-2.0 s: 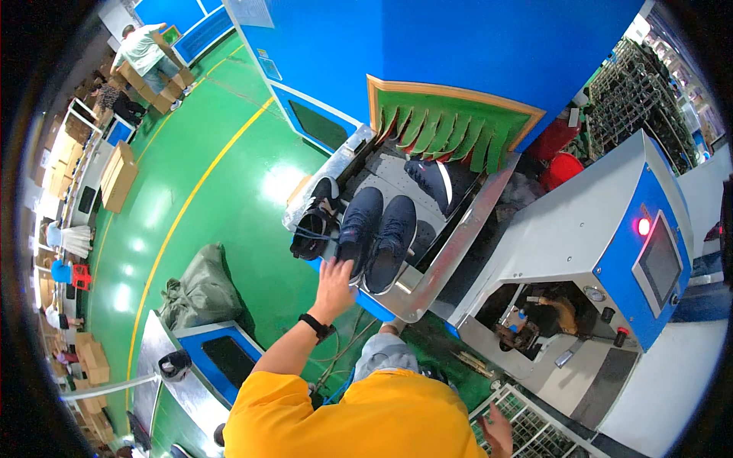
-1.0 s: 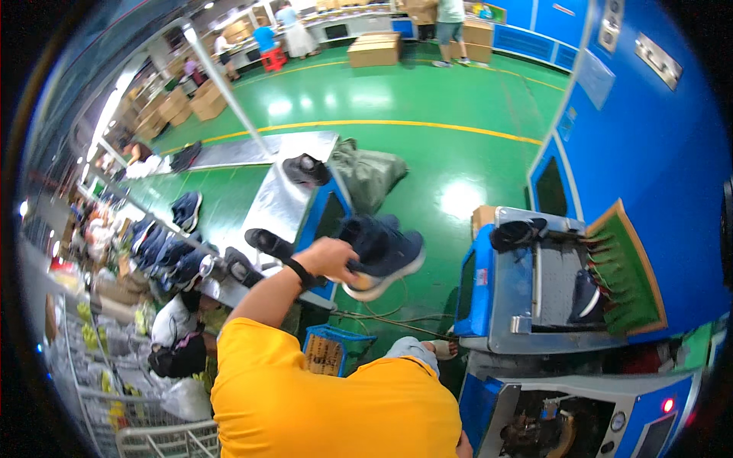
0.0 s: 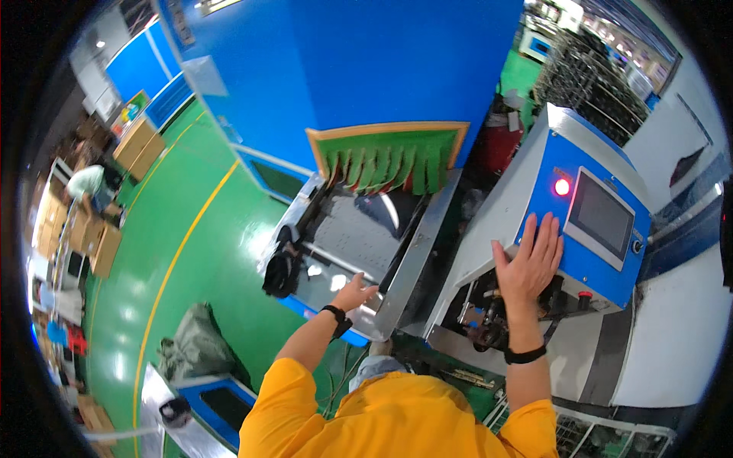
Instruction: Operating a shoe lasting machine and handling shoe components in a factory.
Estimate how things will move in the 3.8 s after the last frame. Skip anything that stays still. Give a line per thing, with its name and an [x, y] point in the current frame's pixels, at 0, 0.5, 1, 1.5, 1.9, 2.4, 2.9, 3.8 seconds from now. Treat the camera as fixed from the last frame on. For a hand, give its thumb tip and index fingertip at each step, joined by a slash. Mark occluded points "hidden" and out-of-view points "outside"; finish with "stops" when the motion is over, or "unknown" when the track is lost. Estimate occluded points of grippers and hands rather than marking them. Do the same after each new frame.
navy sneaker with white sole: [380, 213] [371, 203] [401, 254] [475, 397] [511, 420] [508, 417] [503, 409] [504, 409]
green plastic shoe last: hidden hidden hidden [439, 383] [488, 394] [486, 388] [467, 375] [484, 375]
left hand: [374, 288]/[360, 274] [394, 220]/[359, 212] [395, 318]/[377, 279] [424, 355]/[434, 340] [456, 373]/[457, 373] [442, 361]/[443, 359] [382, 338]/[387, 335] [464, 392]/[458, 398]
right hand: [508, 241]/[540, 214] [501, 254]/[533, 235] [457, 296]/[507, 263] [504, 403]/[484, 368] [533, 403]/[508, 361] [522, 422]/[504, 383] [511, 437]/[498, 405] [522, 399]/[522, 382]

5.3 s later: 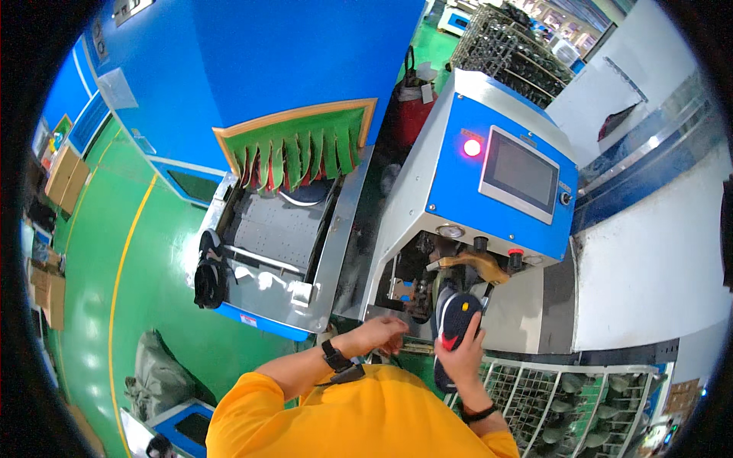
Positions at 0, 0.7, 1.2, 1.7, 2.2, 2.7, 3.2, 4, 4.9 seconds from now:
navy sneaker with white sole: [456, 330] [404, 400] [406, 382] [459, 420] [475, 429] [477, 435] [474, 442] [458, 430] [462, 431]
green plastic shoe last: [449, 286] [441, 328] [506, 440] outside outside outside outside outside outside
left hand: [407, 325]/[408, 335] [404, 381]/[398, 391] [390, 375]/[392, 364] [463, 413]/[461, 408] [482, 425]/[481, 412] [488, 435]/[474, 415] [483, 437]/[471, 430] [461, 427]/[459, 414] [467, 426]/[465, 413]
right hand: [441, 343]/[481, 315] [436, 354]/[440, 338] outside/[490, 455] outside outside outside outside outside outside

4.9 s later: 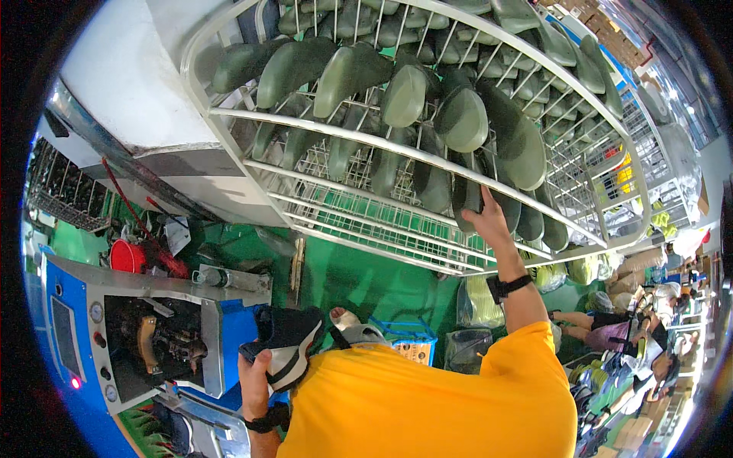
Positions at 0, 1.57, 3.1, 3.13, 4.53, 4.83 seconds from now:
navy sneaker with white sole: [286, 343] [282, 339] [280, 335] [280, 335] [267, 376] [269, 375]
left hand: [266, 351]/[261, 342] [270, 351]/[262, 342] [266, 345]/[259, 333] [266, 346]/[259, 334] [255, 396]/[245, 379] [248, 395]/[246, 387]
right hand: [469, 212]/[486, 186] [417, 174]/[431, 161] [493, 201]/[506, 195] [493, 202]/[505, 197] [499, 205]/[505, 186] [496, 202]/[508, 176]

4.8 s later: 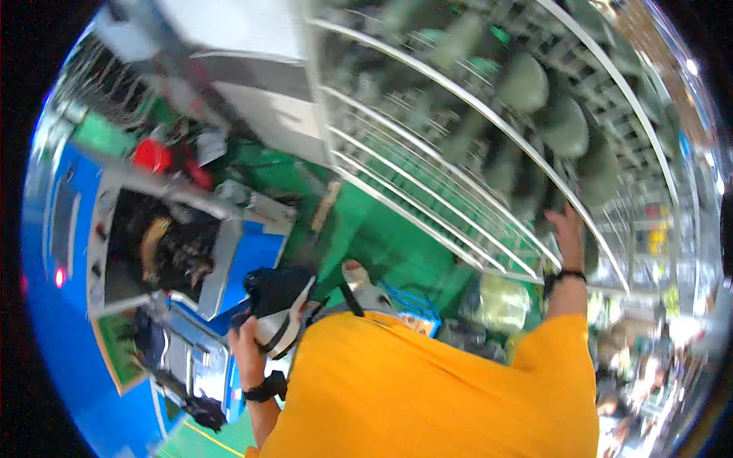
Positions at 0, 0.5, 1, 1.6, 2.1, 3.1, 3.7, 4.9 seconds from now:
navy sneaker with white sole: [278, 307] [188, 368] [184, 378] [194, 382] stops
navy sneaker with white sole: [149, 338] [149, 338] [149, 338] [152, 337] [115, 365] [185, 293] [206, 289] [203, 286]
green plastic shoe last: hidden hidden hidden hidden [128, 383] [189, 276] [211, 286] [189, 293]
left hand: [252, 322]/[251, 313] [188, 406]/[186, 401] [189, 381]/[187, 384] [151, 344]/[156, 353] [154, 396]/[153, 400] [170, 367]/[163, 362] [175, 320]/[188, 324] [199, 319]/[191, 309]
right hand: [549, 214]/[565, 196] [428, 163]/[435, 155] [110, 271]/[96, 257] [100, 295]/[87, 272] [112, 358]/[91, 314] [175, 261]/[184, 266] [212, 263]/[215, 233] [191, 271]/[197, 244]

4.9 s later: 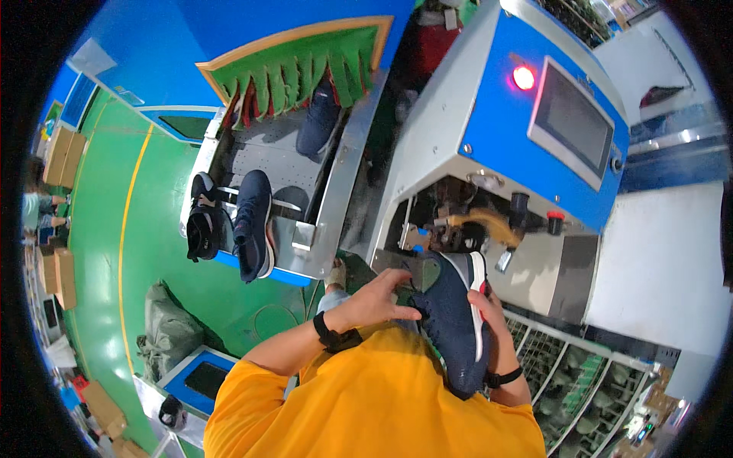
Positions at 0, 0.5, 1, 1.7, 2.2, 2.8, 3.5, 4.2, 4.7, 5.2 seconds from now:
navy sneaker with white sole: [253, 224] [253, 224] [253, 224] [253, 224] [253, 224] [253, 224] [253, 224] [253, 224] [239, 222] [210, 394]
navy sneaker with white sole: [456, 318] [465, 332] [482, 293] [465, 270] [461, 304] [418, 367] [435, 343] [326, 326] [272, 228] [221, 398]
green plastic shoe last: [425, 274] [445, 285] [466, 247] [464, 245] [462, 244] [454, 280] [559, 374] hidden hidden hidden
left hand: [415, 314]/[407, 279] [434, 331]/[419, 318] [447, 283]/[450, 279] [399, 273]/[404, 276] [421, 289]/[421, 294] [403, 330]/[399, 336] [389, 307]/[384, 310] [262, 342]/[264, 327] [283, 270]/[269, 263] [252, 407]/[240, 408]
right hand: [464, 293]/[473, 271] [481, 319]/[471, 300] [483, 279]/[518, 242] [461, 252]/[503, 218] [452, 309]/[506, 292] [452, 314]/[462, 299] [543, 391]/[548, 377] [509, 327]/[504, 327] [440, 311]/[434, 309] [407, 284]/[409, 269]

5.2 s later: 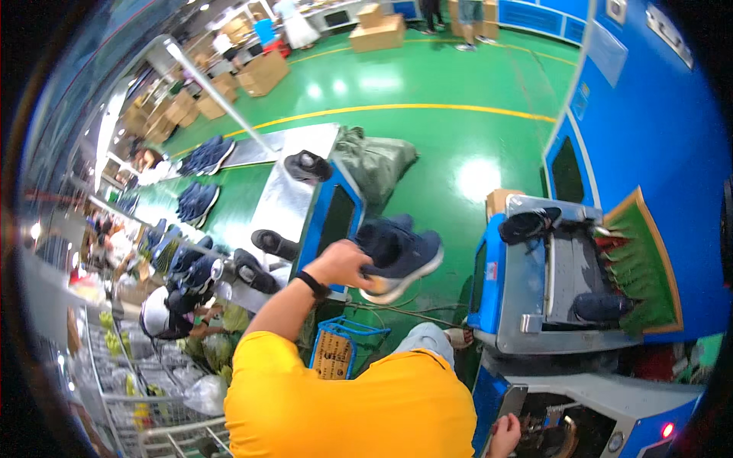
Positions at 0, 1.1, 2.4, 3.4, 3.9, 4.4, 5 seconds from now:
navy sneaker with white sole: [602, 307] [602, 307] [507, 451] outside outside outside outside
left hand: [371, 285]/[363, 268] [579, 309]/[591, 294] [553, 406]/[546, 403] [582, 389]/[563, 384] [515, 453]/[518, 444] [514, 432]/[509, 433] [549, 408]/[541, 417]
right hand: [504, 417]/[511, 414] [482, 448]/[480, 449] outside/[553, 432] outside outside outside outside

